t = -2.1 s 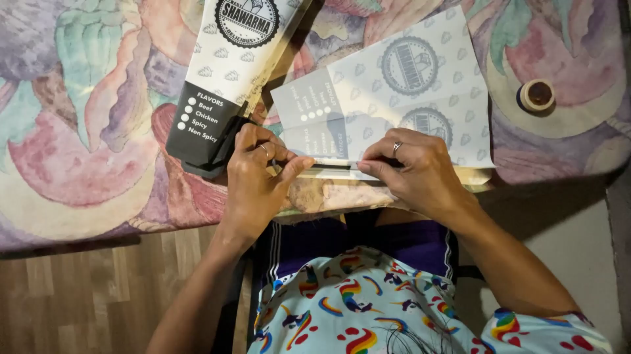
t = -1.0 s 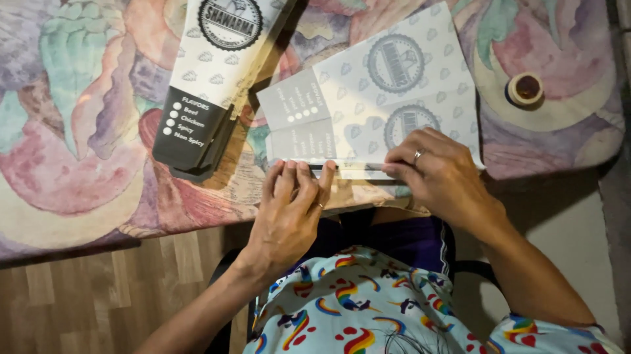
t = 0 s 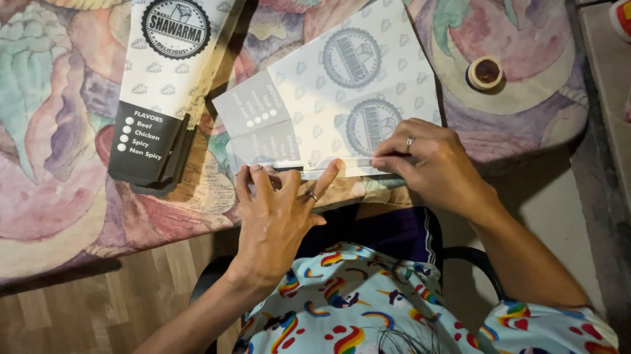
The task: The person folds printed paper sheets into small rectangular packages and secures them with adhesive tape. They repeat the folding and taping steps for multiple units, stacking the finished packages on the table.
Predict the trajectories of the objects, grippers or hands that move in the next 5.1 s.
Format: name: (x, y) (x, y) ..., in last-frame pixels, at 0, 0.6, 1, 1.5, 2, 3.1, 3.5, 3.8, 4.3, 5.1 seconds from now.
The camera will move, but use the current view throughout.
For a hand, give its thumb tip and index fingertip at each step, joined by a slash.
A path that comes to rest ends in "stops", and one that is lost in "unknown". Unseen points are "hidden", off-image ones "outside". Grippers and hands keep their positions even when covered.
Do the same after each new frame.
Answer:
small round cream-rimmed roll with dark center: (484, 74) (484, 74) (484, 74) (484, 74) (484, 74) (394, 166) (334, 170) (308, 167) (285, 169) hidden
left hand: (319, 223)/(340, 160) (282, 181)/(368, 161) (287, 183)/(377, 157) (282, 180)/(380, 157) (281, 180)/(379, 157) (296, 180)/(371, 157) (316, 198)/(320, 161) (315, 203)/(293, 162) (325, 206)/(296, 161) (259, 176)/(250, 159)
right hand: (372, 161)/(375, 160) (382, 163)/(397, 160) (391, 155)/(398, 155) (405, 155)/(417, 152) (483, 120)/(491, 121) (386, 184)/(389, 170) (339, 189)/(337, 172) (299, 182)/(301, 172) (289, 181)/(277, 131) (342, 173)/(337, 170)

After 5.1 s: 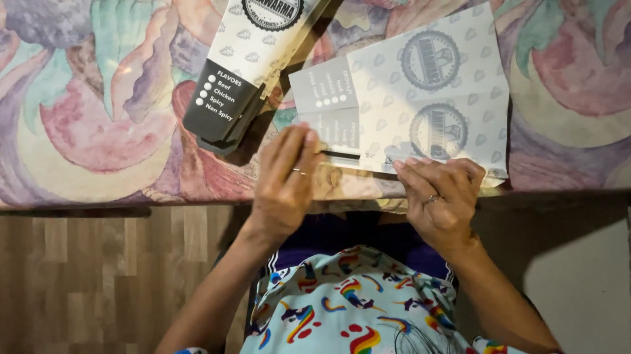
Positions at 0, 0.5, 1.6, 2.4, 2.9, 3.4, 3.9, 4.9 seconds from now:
printed shawarma wrapper sheet: (404, 101) (408, 100) (401, 103) (402, 104) (402, 101) (402, 95) (403, 90) (392, 112)
left hand: (320, 154)/(317, 135) (312, 146)/(304, 127) (363, 180)/(371, 167) (367, 183)/(364, 173) (367, 182)/(366, 169) (367, 177)/(372, 162) (369, 167)/(360, 143) (376, 177)/(361, 140)
right hand: (400, 168)/(396, 164) (399, 164)/(397, 164) (387, 171)/(398, 160) (395, 160)/(384, 161) (397, 156)/(380, 143) (384, 167)/(379, 144) (392, 158)/(395, 151) (416, 48)/(420, 38)

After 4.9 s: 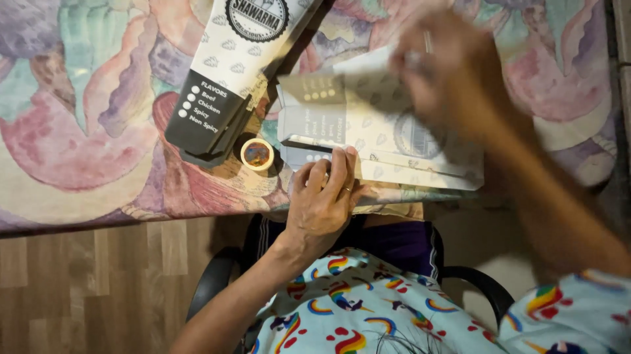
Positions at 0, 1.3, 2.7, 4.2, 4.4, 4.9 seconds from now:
printed shawarma wrapper sheet: (380, 123) (390, 138) stops
small round cream-rimmed roll with dark center: (257, 154) (257, 154) (257, 154) (257, 154) (259, 152) (359, 117)
left hand: (366, 187)/(350, 150) (320, 147)/(321, 156) (340, 156)/(343, 160) (372, 181)/(400, 157) (395, 195)/(379, 152) (366, 182)/(399, 157)
right hand: (399, 61)/(403, 53) (447, 168)/(443, 171) (441, 174)/(443, 167) (428, 165)/(408, 144) (269, 194)/(257, 161) (354, 129)/(350, 119)

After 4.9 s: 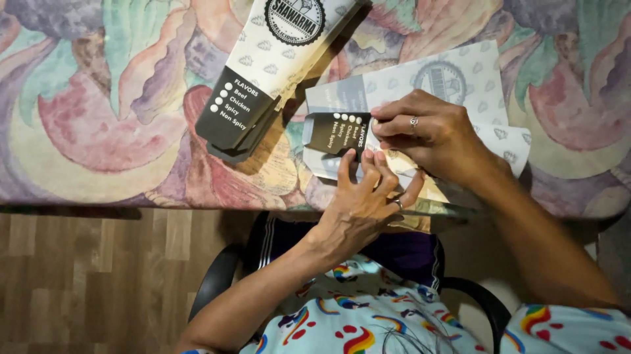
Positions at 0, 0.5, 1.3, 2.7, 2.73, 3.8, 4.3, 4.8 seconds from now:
printed shawarma wrapper sheet: (412, 149) (409, 151) (406, 151) (413, 145) (414, 145) (413, 152) (272, 65) (274, 63)
printed shawarma wrapper sheet: (409, 87) (409, 87) (409, 87) (409, 87) (409, 87) (409, 87) (409, 87) (414, 122)
small round cream-rimmed roll with dark center: (385, 129) hidden hidden hidden hidden (552, 132) stops
left hand: (382, 191)/(419, 172) (383, 200)/(400, 182) (380, 200)/(416, 179) (386, 209)/(419, 183) (386, 204)/(421, 180) (373, 160)/(422, 144) (301, 86)/(248, 50) (286, 108)/(255, 59)
right hand: (378, 140)/(376, 130) (372, 138)/(342, 126) (356, 135)/(336, 129) (317, 130)/(310, 130) (333, 130)/(323, 126) (537, 126)/(548, 118) (540, 121)/(548, 117) (431, 208)/(440, 192)

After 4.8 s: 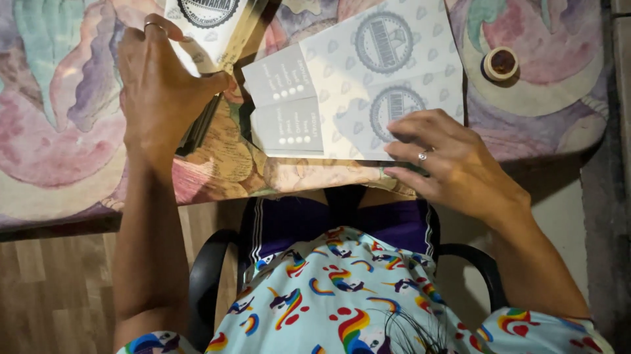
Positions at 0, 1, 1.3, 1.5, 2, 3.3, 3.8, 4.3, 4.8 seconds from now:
left hand: (225, 90)/(178, 44) (330, 161)/(317, 146) (327, 159)/(319, 141) (328, 158)/(320, 141) (328, 157)/(321, 139) (291, 156)/(294, 149) (277, 146)/(271, 146) (272, 133)/(261, 139) (273, 132)/(263, 136)
right hand: (386, 170)/(391, 151) (390, 159)/(385, 148) (390, 156)/(385, 147) (390, 156)/(385, 149) (388, 159)/(386, 149) (339, 148)/(336, 150) (335, 148)/(336, 151) (333, 141)/(336, 143) (333, 142)/(329, 138)

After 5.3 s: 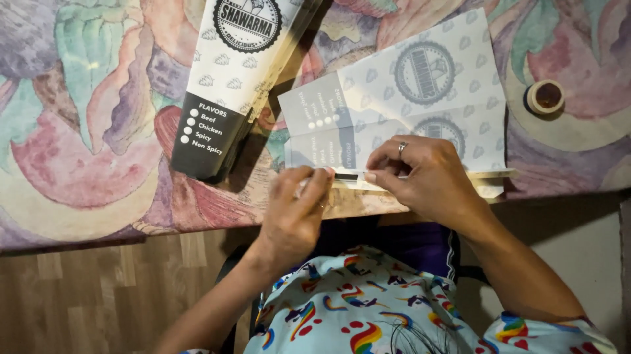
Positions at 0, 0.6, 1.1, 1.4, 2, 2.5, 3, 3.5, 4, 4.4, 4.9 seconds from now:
printed shawarma wrapper sheet: (399, 112) (402, 114) (399, 115) (402, 116) (408, 117) (405, 115) (413, 119) (412, 115) (410, 114) stops
small round cream-rimmed roll with dark center: (545, 97) (545, 97) (545, 97) (545, 97) (545, 97) (545, 97) (545, 97) (429, 192) (424, 188) (424, 189) (424, 184)
left hand: (328, 184)/(329, 183) (368, 219)/(366, 176) (359, 235)/(394, 174) (360, 224)/(414, 181) (343, 190)/(430, 183) (345, 192)/(424, 182) (341, 190)/(423, 184) (353, 193)/(416, 177) (350, 189)/(417, 173) (357, 191)/(425, 186) (355, 196)/(415, 173)
right hand: (372, 175)/(366, 166) (404, 176)/(407, 177) (421, 182)/(426, 178) (433, 181)/(439, 179) (461, 181)/(472, 184) (454, 177)/(476, 180) (530, 136)/(559, 127) (417, 207)/(427, 196) (411, 204)/(421, 194) (414, 202)/(423, 193) (414, 199)/(426, 190)

